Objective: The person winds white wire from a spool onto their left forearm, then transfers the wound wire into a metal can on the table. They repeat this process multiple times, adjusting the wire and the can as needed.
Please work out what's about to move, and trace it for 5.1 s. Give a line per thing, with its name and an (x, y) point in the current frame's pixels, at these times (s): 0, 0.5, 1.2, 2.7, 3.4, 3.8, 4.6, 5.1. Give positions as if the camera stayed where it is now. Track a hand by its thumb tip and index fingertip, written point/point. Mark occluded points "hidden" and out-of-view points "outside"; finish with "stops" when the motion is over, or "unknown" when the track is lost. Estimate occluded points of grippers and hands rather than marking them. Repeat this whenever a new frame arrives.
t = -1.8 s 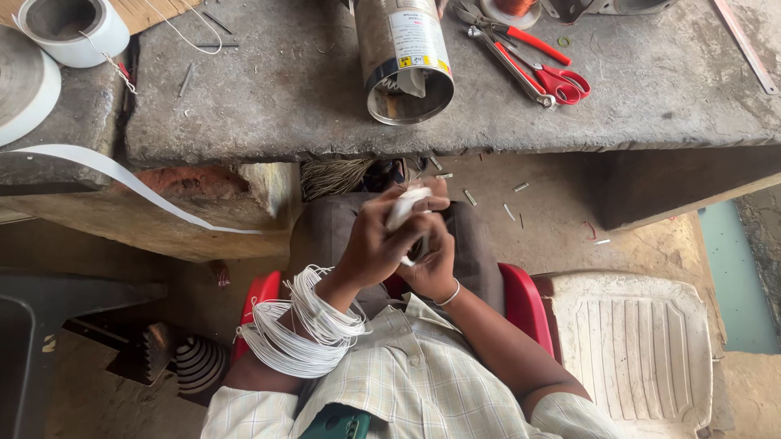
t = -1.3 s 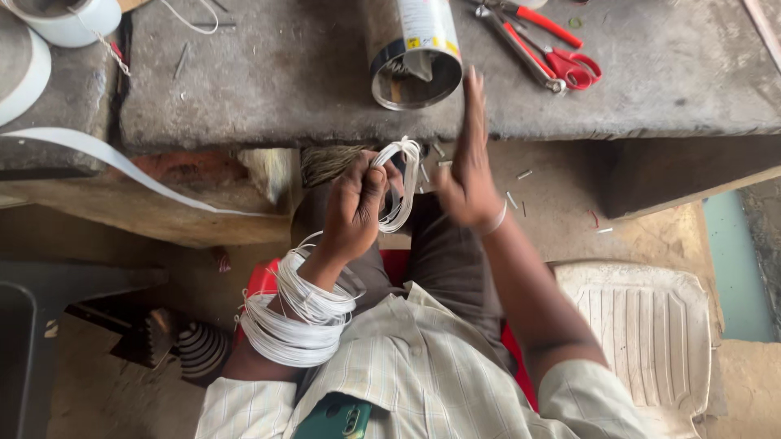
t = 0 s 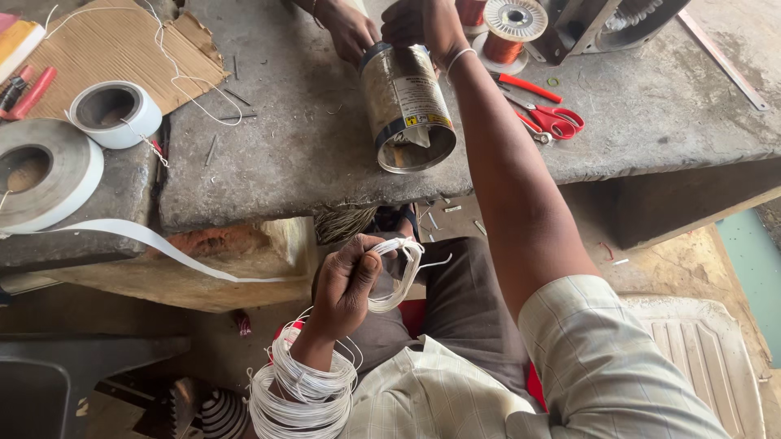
small white wire coil: (393, 273) (393, 274) (411, 271) (421, 304) (385, 294) (348, 289) (376, 300) (385, 296)
large bundle of white wire coils: (303, 390) (304, 386) (316, 393) (342, 369) hidden hidden (355, 378) (339, 376)
left hand: (376, 254)/(391, 256) (376, 252)/(390, 254) (399, 244)/(397, 238) (405, 306)/(424, 258) (358, 294)/(386, 267) (339, 295)/(345, 240) (395, 310)/(402, 263) (398, 298)/(409, 270)
right hand: outside/(392, 7) outside/(386, 7) (431, 241)/(417, 247) (421, 260)/(412, 227) (403, 317)/(428, 223) (374, 328)/(376, 263) (404, 315)/(384, 282) (412, 350)/(408, 254)

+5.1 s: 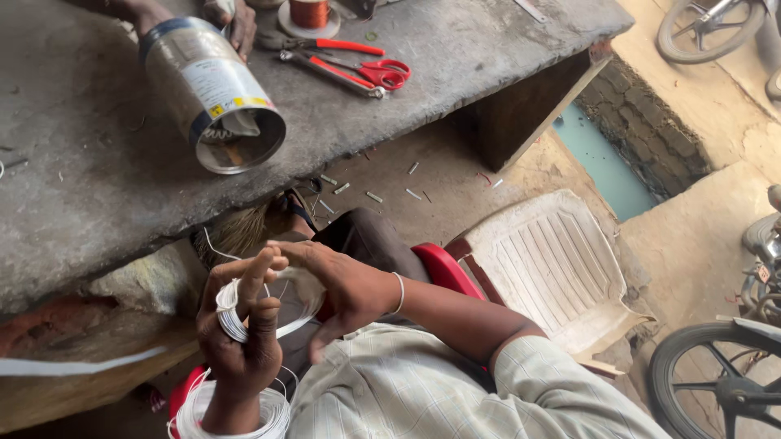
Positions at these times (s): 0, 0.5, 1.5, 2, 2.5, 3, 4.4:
small white wire coil: (266, 305) (277, 312) (292, 295) (297, 294) (315, 250) (308, 252) (304, 256)
large bundle of white wire coils: (232, 412) (227, 430) outside outside outside (241, 425) (237, 425)
left hand: (273, 302)/(276, 269) (300, 320)/(297, 263) (302, 303)/(299, 247) (319, 306)/(314, 261) (301, 268)/(301, 236) (286, 243)/(300, 243) (282, 241)/(298, 251)
right hand: (321, 344)/(282, 251) (292, 336)/(285, 282) (306, 330)/(293, 279) (307, 317)/(301, 293) (300, 277)/(317, 247) (306, 296)/(320, 227) (310, 174)/(314, 154)

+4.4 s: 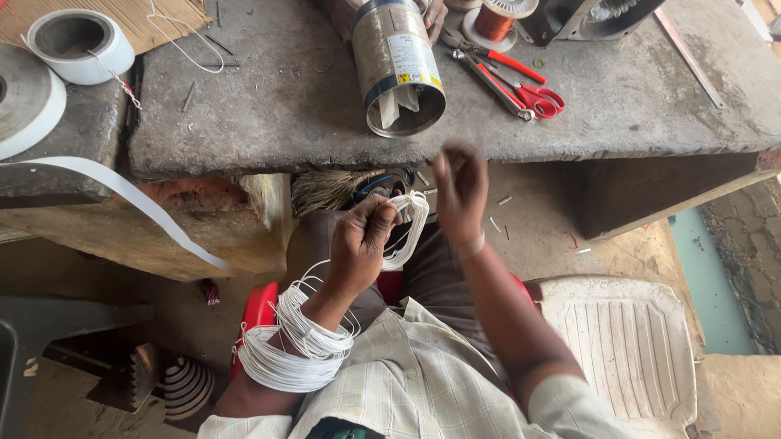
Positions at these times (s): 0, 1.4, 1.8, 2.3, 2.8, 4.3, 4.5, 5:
small white wire coil: (404, 229) (404, 228) (409, 228) (395, 223) (410, 231) (406, 237) (407, 239) (399, 246)
metal can with label: (399, 67) (399, 67) (399, 67) (399, 67) (399, 67) (395, 69) (396, 76) (401, 89)
left hand: (393, 208)/(400, 223) (397, 210)/(405, 224) (398, 212)/(411, 216) (379, 199)/(389, 219) (391, 206)/(402, 225) (394, 211)/(403, 232) (395, 213)/(404, 236) (384, 227)/(391, 242)
right hand: (436, 163)/(447, 147) (418, 205)/(420, 192) (432, 209)/(427, 205) (458, 196)/(483, 156) (433, 215)/(426, 197) (413, 103)/(434, 67) (426, 102)/(432, 66) (394, 141)/(413, 117)

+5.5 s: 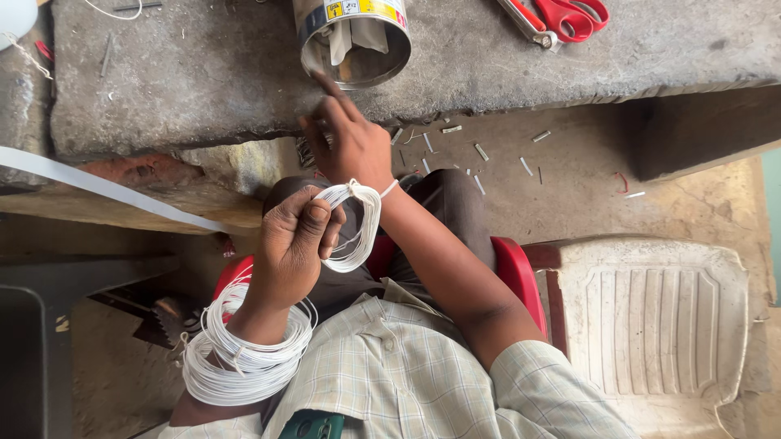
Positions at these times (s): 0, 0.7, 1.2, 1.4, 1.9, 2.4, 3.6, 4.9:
small white wire coil: (348, 226) (353, 226) (359, 230) (365, 232) (380, 230) (393, 222) (394, 234) (384, 210)
large bundle of white wire coils: (246, 349) (245, 351) (226, 340) (229, 338) (237, 341) (243, 346) (251, 332) (262, 318)
left hand: (322, 205)/(339, 224) (327, 204)/(343, 219) (344, 207)/(360, 228) (357, 211)/(369, 234) (372, 211)/(387, 222) (379, 222)/(395, 223) (383, 214)/(400, 223) (366, 180)/(385, 192)
right hand: (306, 120)/(327, 118) (307, 118)/(340, 90) (339, 109)/(372, 80) (355, 103)/(383, 79) (406, 56)/(440, 8) (427, 208)/(425, 193) (425, 210)/(417, 200) (437, 146)/(416, 132)

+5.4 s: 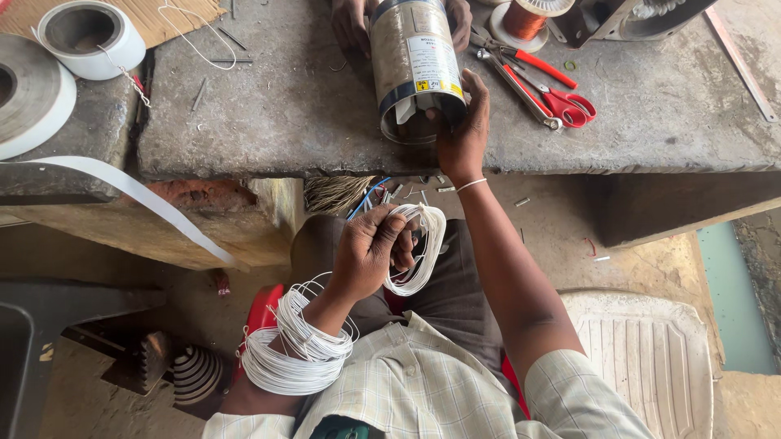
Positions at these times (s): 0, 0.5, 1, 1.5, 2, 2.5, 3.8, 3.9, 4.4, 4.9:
small white wire coil: (414, 248) (424, 186) (420, 176) (422, 160) (422, 152) (417, 151) (422, 208) (424, 216) (411, 218) (419, 237)
large bundle of white wire coils: (298, 344) (299, 286) (300, 276) (311, 274) (307, 271) (312, 270) (298, 320) (301, 310) (293, 342) (311, 350)
left hand: (399, 216)/(413, 229) (402, 130)/(418, 145) (395, 139)/(402, 132) (397, 159)/(410, 122) (402, 151)/(408, 119) (401, 163)/(405, 130) (388, 163)/(412, 173) (397, 168)/(420, 182) (421, 204)/(438, 173) (463, 252)/(467, 215)
right hand: (428, 110)/(470, 70) (424, 186)/(430, 164) (433, 177)/(427, 149) (437, 160)/(429, 133) (433, 155)/(431, 124) (436, 151)/(432, 121) (445, 207)/(434, 191) (442, 212)/(433, 199) (432, 280)/(463, 192) (408, 252)/(425, 221)

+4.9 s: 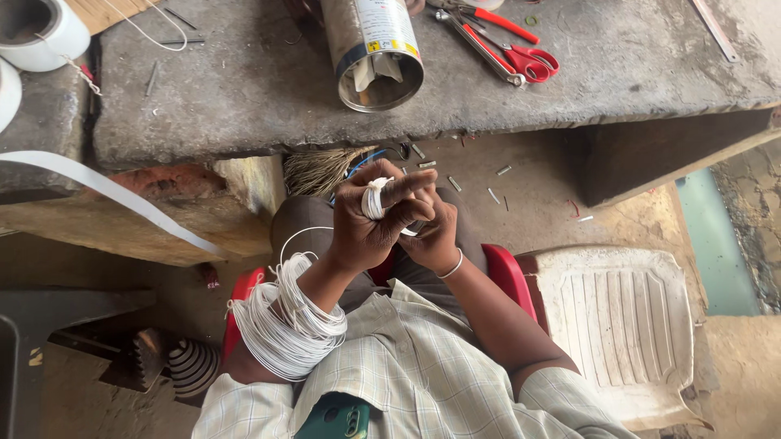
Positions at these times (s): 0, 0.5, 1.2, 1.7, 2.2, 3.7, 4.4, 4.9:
small white wire coil: (390, 205) (414, 187) (394, 217) (404, 224) (401, 235) (396, 138) (392, 127) (394, 126)
large bundle of white wire coils: (287, 320) (287, 324) (278, 323) (281, 330) (277, 324) (296, 268) (301, 246) (304, 246)
left hand: (430, 212)/(430, 174) (398, 173)/(408, 174) (401, 185)/(408, 181) (407, 197)/(407, 190) (417, 198)/(417, 189) (373, 133)/(372, 89) (384, 133)/(379, 105) (381, 131)/(379, 104)
right hand: (385, 223)/(399, 191) (389, 207)/(420, 197) (428, 193)/(415, 186) (432, 199)/(427, 191) (419, 209)/(422, 205) (410, 134)/(397, 109) (406, 116)/(396, 93) (408, 126)/(401, 102)

